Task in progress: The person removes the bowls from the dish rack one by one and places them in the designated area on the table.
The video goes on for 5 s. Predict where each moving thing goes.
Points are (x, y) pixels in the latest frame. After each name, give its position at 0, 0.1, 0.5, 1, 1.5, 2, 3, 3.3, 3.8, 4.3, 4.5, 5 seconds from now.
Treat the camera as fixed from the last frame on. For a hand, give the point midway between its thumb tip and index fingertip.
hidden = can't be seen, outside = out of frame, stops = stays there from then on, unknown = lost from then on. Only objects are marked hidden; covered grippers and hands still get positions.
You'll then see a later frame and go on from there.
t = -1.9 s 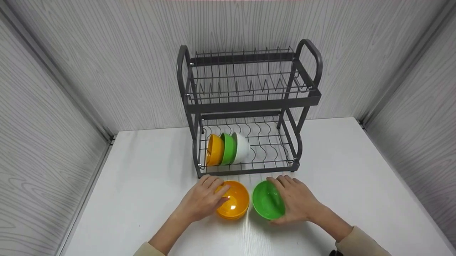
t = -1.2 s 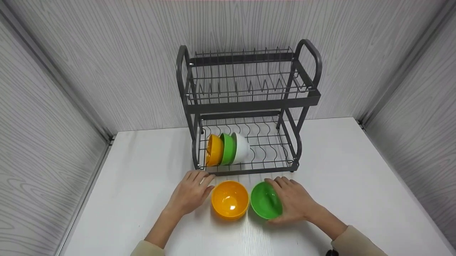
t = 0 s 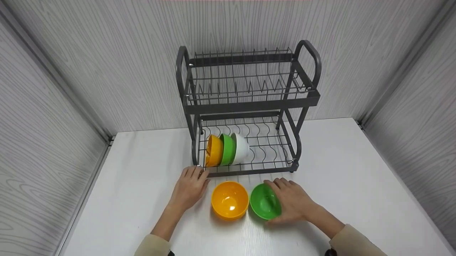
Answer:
right hand: (261, 198) (262, 198) (262, 197) (261, 196) (261, 195) (262, 194) (258, 175) (256, 168) (250, 157) (244, 151) (242, 149) (238, 147)

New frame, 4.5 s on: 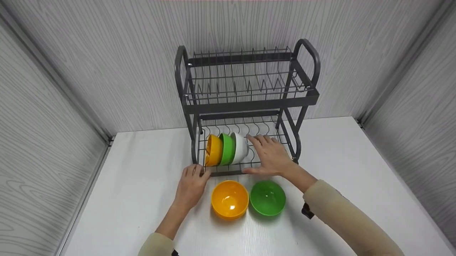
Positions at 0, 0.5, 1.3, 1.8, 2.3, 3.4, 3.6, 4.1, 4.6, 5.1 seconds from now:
white bowl: (239, 148) (239, 148) (239, 148) (238, 148) (239, 148) (240, 148) (240, 148) (243, 147) (249, 146) (252, 150)
right hand: (242, 149) (238, 146) (231, 144) (230, 145) (230, 145) (233, 145) (234, 145) (237, 145) (243, 143) (250, 147)

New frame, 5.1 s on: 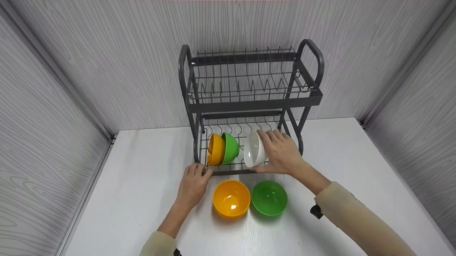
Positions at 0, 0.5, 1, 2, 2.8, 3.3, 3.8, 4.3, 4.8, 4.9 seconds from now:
white bowl: (254, 149) (259, 154) (266, 158) (271, 167) (270, 176) (269, 177) (268, 177) (269, 179) (270, 185) (271, 187)
left hand: (205, 169) (205, 169) (205, 169) (219, 172) (248, 187) (254, 190) (254, 189) (256, 192) (257, 197) (257, 198)
right hand: (252, 147) (257, 151) (265, 156) (270, 165) (269, 174) (269, 174) (267, 175) (269, 176) (271, 181) (270, 183)

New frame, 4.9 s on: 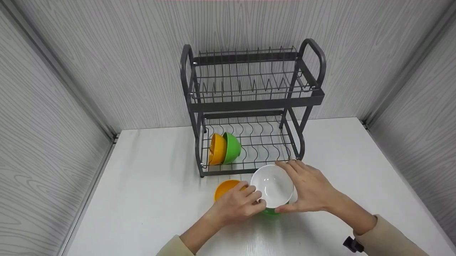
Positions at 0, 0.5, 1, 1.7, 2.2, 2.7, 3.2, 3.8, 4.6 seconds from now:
white bowl: (272, 186) (274, 189) (275, 189) (284, 190) (296, 190) (305, 189) (308, 190) (306, 192) (307, 194)
left hand: (258, 197) (259, 199) (261, 199) (265, 197) (276, 198) (286, 196) (289, 196) stops
right hand: (272, 182) (269, 185) (270, 185) (279, 188) (290, 187) (299, 186) (302, 187) stops

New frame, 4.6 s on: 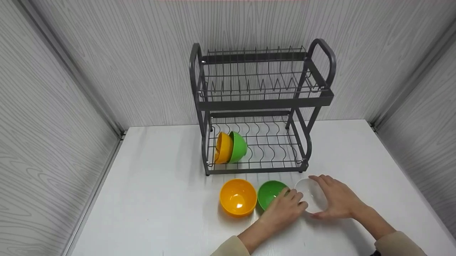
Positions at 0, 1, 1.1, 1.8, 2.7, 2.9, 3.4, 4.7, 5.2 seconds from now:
left hand: (296, 200) (296, 201) (296, 201) (291, 200) (253, 183) (240, 178) (220, 170) (215, 168) (214, 167)
right hand: (306, 191) (307, 191) (307, 191) (307, 191) (307, 191) (307, 191) (307, 191) (291, 173) (275, 165)

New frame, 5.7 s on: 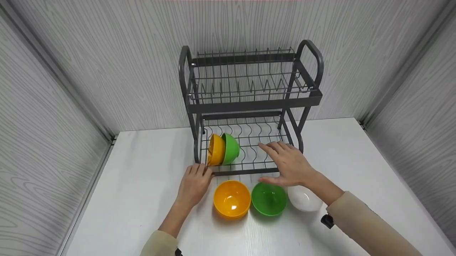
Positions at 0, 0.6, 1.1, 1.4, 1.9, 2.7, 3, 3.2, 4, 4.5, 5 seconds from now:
right hand: (255, 158) (244, 151) (235, 150) (231, 148) (224, 146) stops

